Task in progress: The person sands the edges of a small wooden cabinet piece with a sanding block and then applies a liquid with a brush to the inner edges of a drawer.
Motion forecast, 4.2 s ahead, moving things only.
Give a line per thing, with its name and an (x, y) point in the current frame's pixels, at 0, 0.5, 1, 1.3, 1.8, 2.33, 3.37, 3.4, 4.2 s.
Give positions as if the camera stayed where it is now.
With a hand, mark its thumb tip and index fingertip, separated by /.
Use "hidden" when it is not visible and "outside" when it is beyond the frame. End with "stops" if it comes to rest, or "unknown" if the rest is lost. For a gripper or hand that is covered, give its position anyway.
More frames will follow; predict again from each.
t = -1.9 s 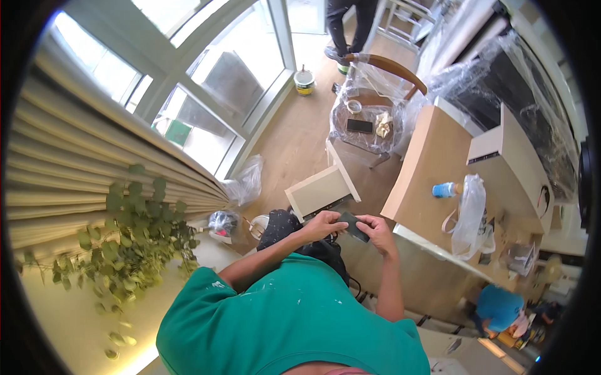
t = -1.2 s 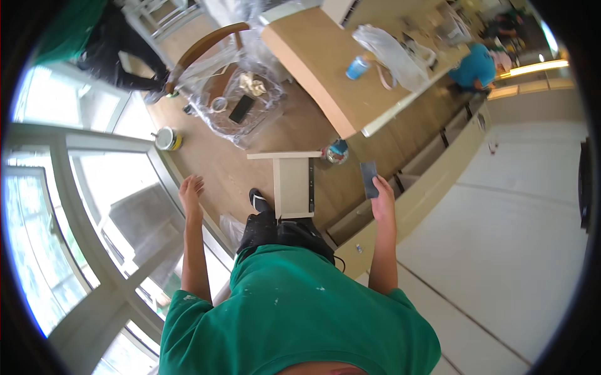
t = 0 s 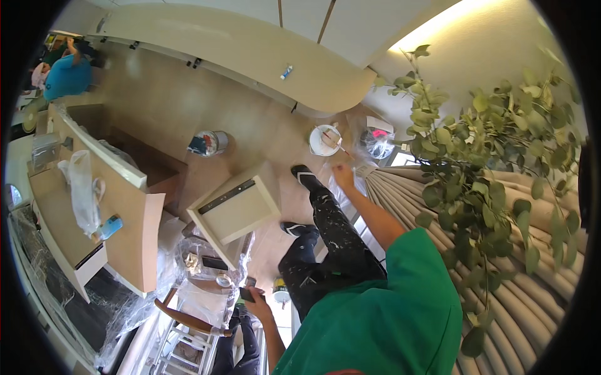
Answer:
dark gray folded sandpaper: (247, 294) (274, 262) (276, 236) stops
thin red-handled paintbrush: (334, 142) (334, 142) (334, 142) (334, 142) (324, 135) (325, 129) (275, 285) (271, 289) (228, 288)
small tan cardboard tray: (330, 138) (330, 138) (330, 138) (330, 138) (327, 137) (333, 134) (272, 264) (271, 270) (235, 272)
left hand: (251, 286)/(254, 285) (279, 259)/(273, 258) (276, 232)/(272, 231) stops
right hand: (332, 167)/(334, 167) (342, 152)/(348, 142) (343, 147)/(348, 131) (346, 141)/(346, 128) (335, 140)/(341, 131) (332, 134)/(340, 127) (289, 261)/(268, 251) (286, 265)/(265, 258) (241, 269)/(231, 267)

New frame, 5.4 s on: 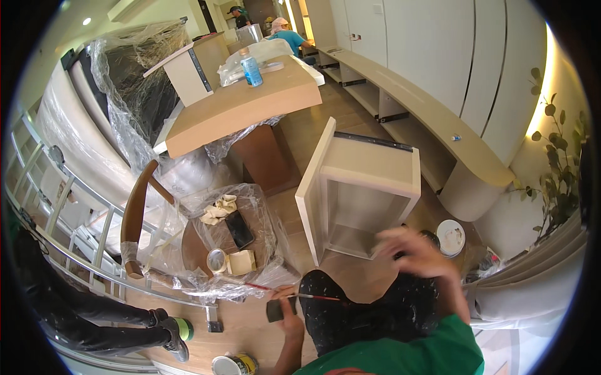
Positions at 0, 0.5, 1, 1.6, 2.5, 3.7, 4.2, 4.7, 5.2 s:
dark gray folded sandpaper: (277, 309) (247, 312) (246, 307) (242, 322) (334, 300) (394, 241) (405, 225) (403, 183) (384, 176)
thin red-handled paintbrush: (286, 293) (248, 299) (246, 294) (240, 308) (328, 278) (415, 152) (381, 138) (376, 96) (378, 99)
left hand: (283, 297)/(292, 290) (249, 300)/(255, 295) (246, 299)/(251, 293) (235, 313)/(246, 304) (346, 290)/(351, 271) (395, 239)/(376, 203) (404, 226)/(396, 208) (392, 210)/(403, 183) (390, 212)/(397, 184)
right hand: (399, 264)/(387, 238) (448, 230)/(462, 224) (442, 227)/(458, 218) (422, 270)/(430, 262) (464, 182)/(461, 178) (414, 226)/(422, 208) (408, 194)/(416, 181) (390, 133)/(397, 131) (386, 138)/(394, 133)

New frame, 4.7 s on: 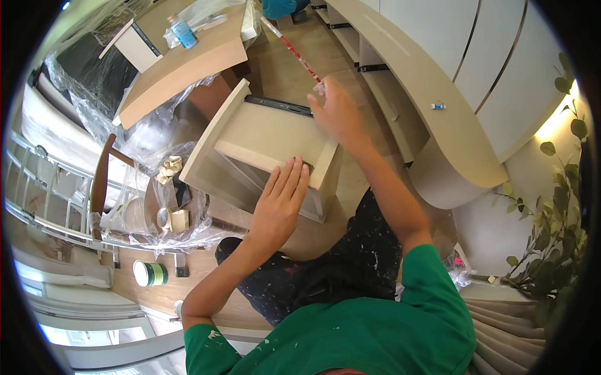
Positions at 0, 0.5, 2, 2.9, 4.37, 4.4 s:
dark gray folded sandpaper: (306, 167) (285, 155) (249, 153) (237, 147) (279, 162) (293, 169)
thin red-handled paintbrush: (293, 52) (299, 55) (315, 50) stops
left hand: (288, 198)/(304, 167) (287, 199)/(298, 167) (235, 180)/(235, 148) (247, 183)/(247, 151) (255, 189)/(265, 158) (264, 195)/(276, 165)

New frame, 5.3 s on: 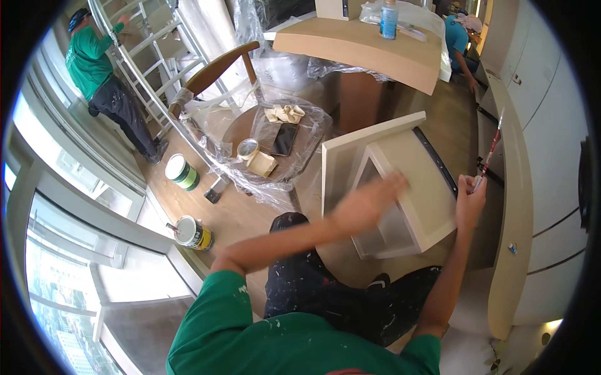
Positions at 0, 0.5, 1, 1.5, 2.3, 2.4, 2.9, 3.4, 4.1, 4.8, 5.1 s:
dark gray folded sandpaper: (402, 179) (427, 248) (404, 180) (407, 206) (385, 165) (376, 152) (391, 174) (413, 215) (417, 239) (377, 166) (293, 164)
thin red-handled paintbrush: (491, 152) (490, 142) (485, 140) (487, 141) (487, 144) (487, 143) (487, 143) (484, 140) (481, 137) (494, 148) (493, 151)
left hand: (382, 212)/(408, 192) (391, 245)/(420, 232) (387, 214)/(413, 198) (372, 203)/(401, 189) (354, 180)/(381, 158) (354, 179)/(380, 156) (358, 183)/(387, 163) (379, 222)/(409, 208) (382, 243)/(416, 231) (348, 193)/(371, 169) (292, 187)/(295, 163)

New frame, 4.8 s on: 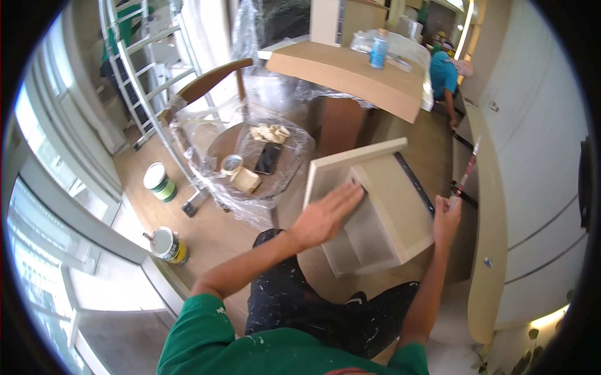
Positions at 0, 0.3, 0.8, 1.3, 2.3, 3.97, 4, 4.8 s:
dark gray folded sandpaper: (361, 187) (275, 183) (283, 176) (283, 186) stops
thin red-handled paintbrush: (469, 172) (468, 174) (466, 168) (488, 234) (467, 228) (364, 111) (365, 114) (345, 119)
left hand: (332, 212)/(355, 190) (275, 206)/(280, 182) (279, 190)/(283, 181) (264, 224)/(264, 208) (374, 219)/(359, 195) (357, 133)/(341, 138) (359, 135)/(343, 139) (345, 149)/(338, 148)
right hand: (439, 197)/(446, 199) (441, 197)/(448, 199) (436, 197)/(444, 200) (455, 225)/(457, 233) (439, 231)/(441, 237) (454, 210)/(453, 209) (451, 207)/(450, 208) (388, 186)/(397, 183)

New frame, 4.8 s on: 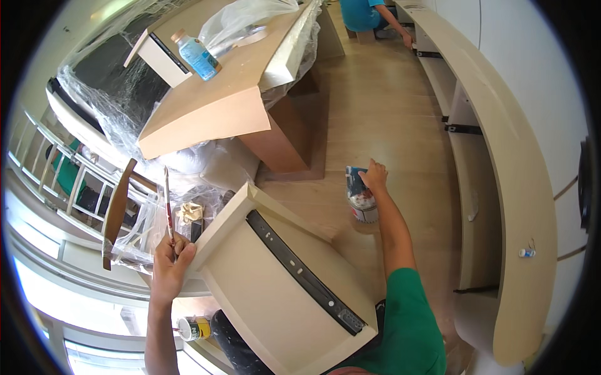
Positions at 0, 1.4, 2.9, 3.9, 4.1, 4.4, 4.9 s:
thin red-handled paintbrush: (169, 214) (189, 189) (183, 191) (175, 326) (177, 327) (204, 340) (210, 332)
dark blue putty scraper: (357, 180) (424, 212) outside outside outside outside outside
left hand: (191, 246)/(179, 254) (203, 230)/(187, 239) (199, 222)/(194, 226) outside/(210, 363) outside/(215, 365) outside/(229, 371) outside/(233, 366)
right hand: (360, 173)/(371, 162) (447, 189)/(437, 183) outside outside outside outside outside

